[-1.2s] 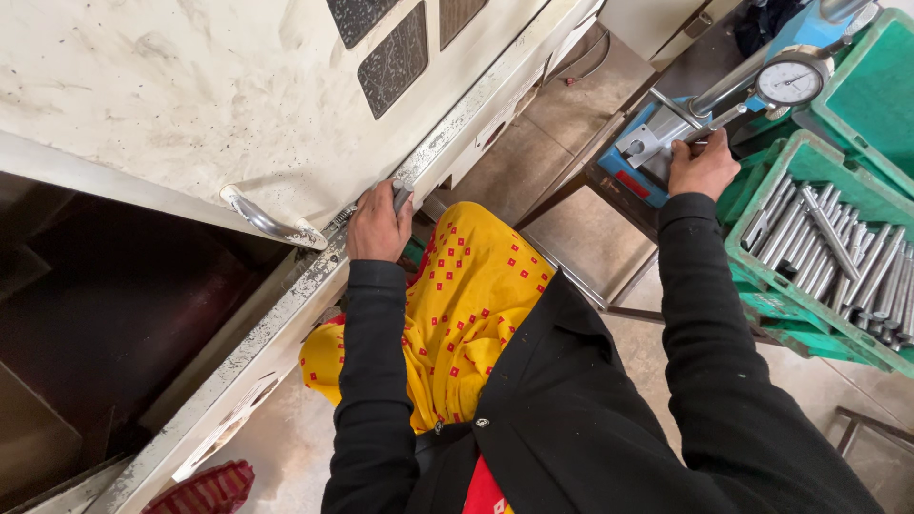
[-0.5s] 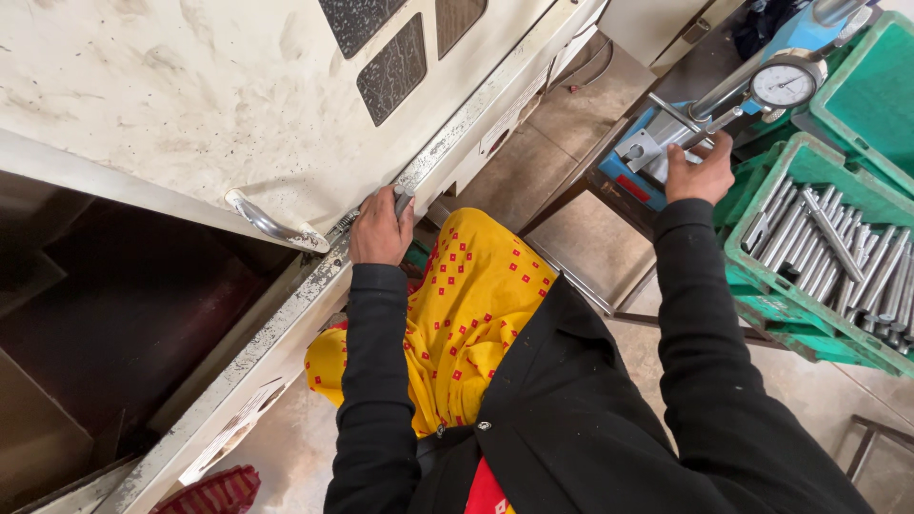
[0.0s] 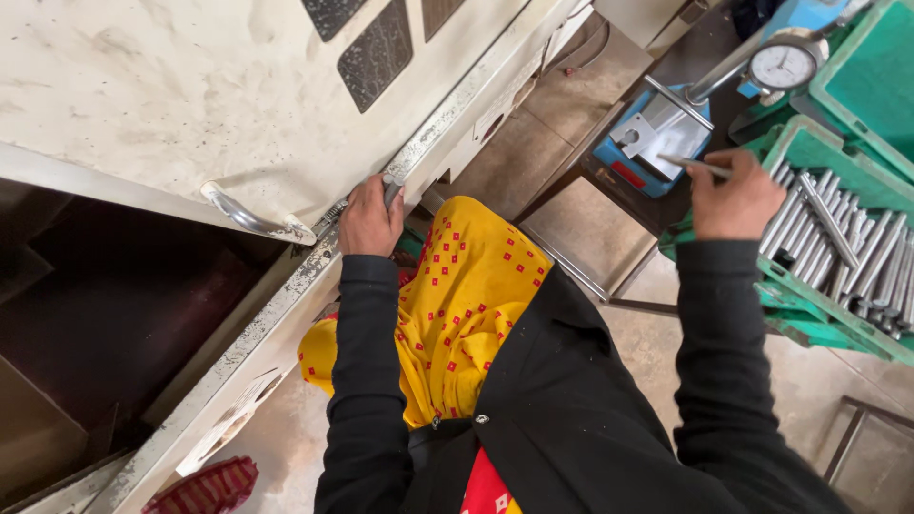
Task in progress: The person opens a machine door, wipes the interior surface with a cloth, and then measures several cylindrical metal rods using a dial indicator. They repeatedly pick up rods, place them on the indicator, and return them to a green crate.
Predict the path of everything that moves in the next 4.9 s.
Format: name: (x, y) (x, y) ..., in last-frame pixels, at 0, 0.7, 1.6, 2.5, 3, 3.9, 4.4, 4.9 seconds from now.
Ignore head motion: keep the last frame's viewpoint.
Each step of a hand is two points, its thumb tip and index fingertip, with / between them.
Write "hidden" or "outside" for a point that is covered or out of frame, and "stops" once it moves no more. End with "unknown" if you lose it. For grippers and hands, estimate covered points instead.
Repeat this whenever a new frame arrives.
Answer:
machined steel rod: (695, 166) (697, 144) (700, 125) (703, 117) (631, 128) (449, 156) (373, 132) (370, 142)
cylindrical steel rod: (390, 196) (390, 195) (387, 195) (390, 194) (386, 215) outside outside outside
left hand: (399, 186)/(384, 174) (401, 185)/(386, 175) (399, 183)/(385, 174) (401, 183)/(388, 171) (406, 202)/(398, 194) (114, 511)/(111, 493) outside outside
right hand: (690, 169)/(710, 165) (657, 152)/(676, 150) (661, 132)/(683, 132) (659, 130)/(691, 120) (487, 253)/(489, 229) (423, 166)/(412, 173) (354, 144)/(373, 156) (359, 143)/(343, 140)

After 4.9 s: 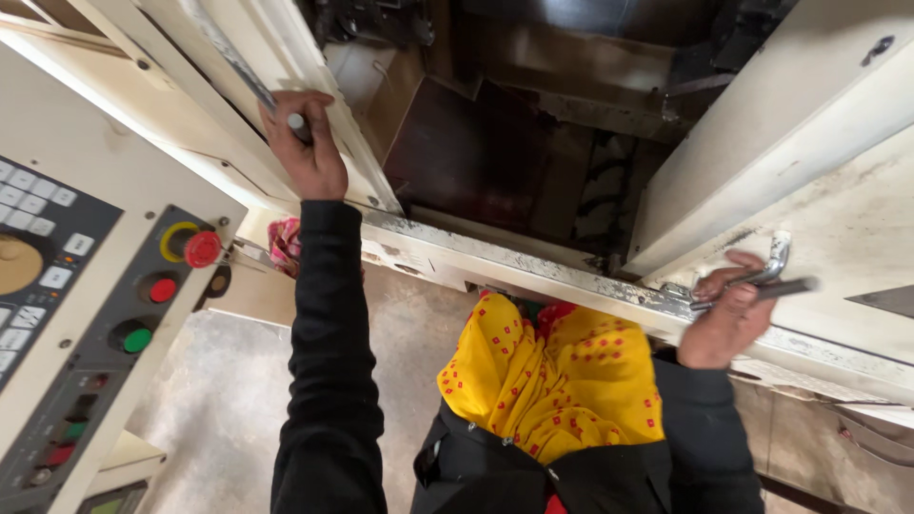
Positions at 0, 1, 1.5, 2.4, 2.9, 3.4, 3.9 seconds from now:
machined steel rod: (757, 294) (718, 290) stops
left hand: (315, 99)/(318, 106) (294, 86)/(305, 88) (296, 84)/(305, 88) (297, 92)/(304, 94) (295, 95)/(301, 96) (295, 92)/(302, 92) (295, 88)/(301, 88)
right hand: (761, 289)/(734, 268) (712, 286)/(694, 271) stops

